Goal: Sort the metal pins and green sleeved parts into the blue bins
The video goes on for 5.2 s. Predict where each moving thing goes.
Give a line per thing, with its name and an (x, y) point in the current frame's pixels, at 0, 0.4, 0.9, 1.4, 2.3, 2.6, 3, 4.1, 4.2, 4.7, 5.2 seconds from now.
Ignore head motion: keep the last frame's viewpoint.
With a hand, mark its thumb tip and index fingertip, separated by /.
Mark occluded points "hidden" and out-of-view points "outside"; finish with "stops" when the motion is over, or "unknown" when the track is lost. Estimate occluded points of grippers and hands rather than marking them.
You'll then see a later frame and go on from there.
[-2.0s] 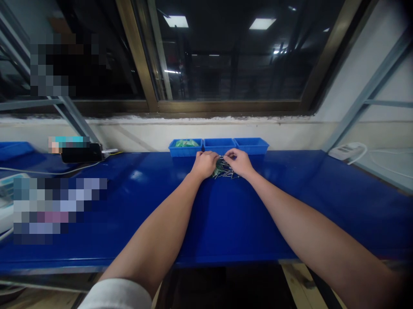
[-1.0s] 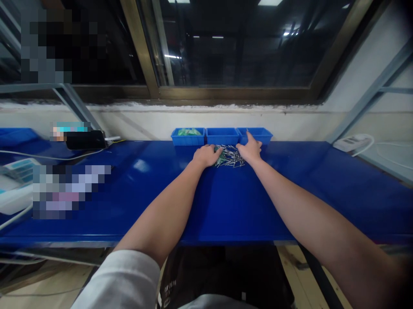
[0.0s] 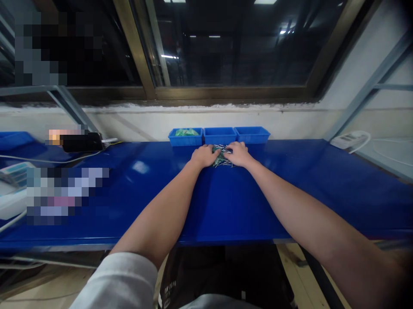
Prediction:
right hand: (224, 153)/(224, 149) (224, 153)/(222, 152) (225, 151)/(226, 153) (225, 145)/(224, 148) (225, 141)/(224, 143) (224, 142)/(224, 144) unknown

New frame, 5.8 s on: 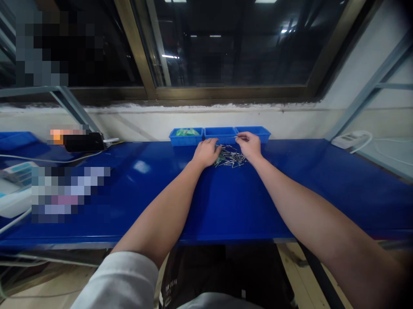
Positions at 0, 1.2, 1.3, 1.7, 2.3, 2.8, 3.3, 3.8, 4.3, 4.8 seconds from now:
thin metal pin: hidden hidden hidden (226, 150) (223, 145) (223, 146) (233, 132) hidden hidden hidden
left hand: (220, 146)/(219, 141) (226, 154)/(221, 148) (226, 155)/(221, 148) (226, 155)/(222, 147) (222, 149)/(224, 148) (221, 147)/(222, 149) (219, 146)/(217, 142) (219, 147)/(217, 143) (223, 151)/(218, 146) (223, 154)/(217, 148)
right hand: (236, 139)/(235, 136) (226, 154)/(226, 151) (226, 154)/(226, 153) (227, 151)/(226, 151) (226, 145)/(222, 145) (226, 147)/(224, 145) (234, 135)/(232, 131) (223, 136)/(227, 134) (224, 148)/(225, 143) (224, 151)/(225, 150)

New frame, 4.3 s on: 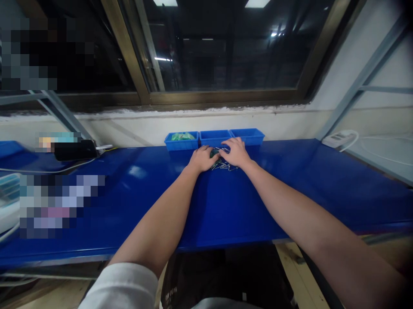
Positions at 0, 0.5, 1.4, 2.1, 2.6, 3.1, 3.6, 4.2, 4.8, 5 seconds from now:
right hand: (220, 151)/(220, 146) (220, 154)/(221, 153) (226, 145)/(220, 146) (222, 145)/(220, 143) (241, 143)/(245, 132) (235, 145)/(236, 139) (225, 152)/(224, 154) (226, 152)/(225, 155) (221, 154)/(223, 157) (222, 156)/(222, 157)

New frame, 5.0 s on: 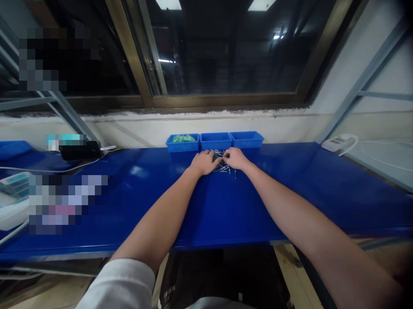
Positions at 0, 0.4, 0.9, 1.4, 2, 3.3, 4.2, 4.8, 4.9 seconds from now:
right hand: (222, 158)/(222, 160) (221, 150)/(219, 151) (220, 151)/(218, 149) (235, 145)/(233, 136) (228, 151)/(227, 149) (226, 153)/(227, 156) (224, 149)/(223, 151) stops

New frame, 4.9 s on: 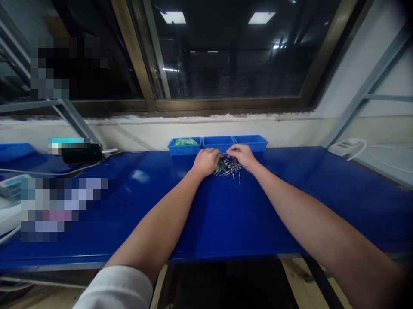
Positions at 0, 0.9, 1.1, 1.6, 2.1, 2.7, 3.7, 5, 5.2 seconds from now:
left hand: (220, 155)/(220, 155) (225, 161)/(218, 157) (225, 164)/(219, 158) (225, 164)/(219, 158) (223, 159)/(221, 157) (219, 156)/(219, 156) (223, 159)/(216, 158) stops
right hand: (225, 150)/(228, 153) (235, 155)/(233, 146) (227, 162)/(227, 159) (226, 159)/(225, 159) (225, 156)/(221, 154) (224, 153)/(226, 155) (243, 149)/(248, 135) (231, 157)/(226, 151) (230, 154)/(224, 146)

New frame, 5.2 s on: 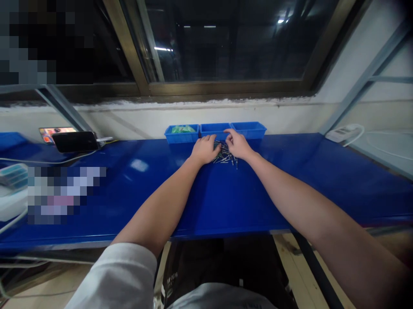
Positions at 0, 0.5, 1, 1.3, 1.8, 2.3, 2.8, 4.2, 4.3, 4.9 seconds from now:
left hand: (220, 145)/(216, 137) (221, 144)/(220, 147) (218, 144)/(217, 146) (219, 144)/(217, 144) (220, 146)/(215, 144) (221, 147)/(215, 145) (220, 148)/(215, 146) (221, 148)/(215, 146) (221, 148)/(215, 146) (219, 146)/(216, 138)
right hand: (228, 141)/(221, 133) (220, 138)/(224, 138) (222, 141)/(222, 139) (223, 139)/(222, 136) (225, 142)/(231, 126) (227, 140)/(229, 135) (224, 147)/(224, 147) (227, 147)/(231, 147) (227, 147)/(231, 147) (225, 139)/(225, 142)

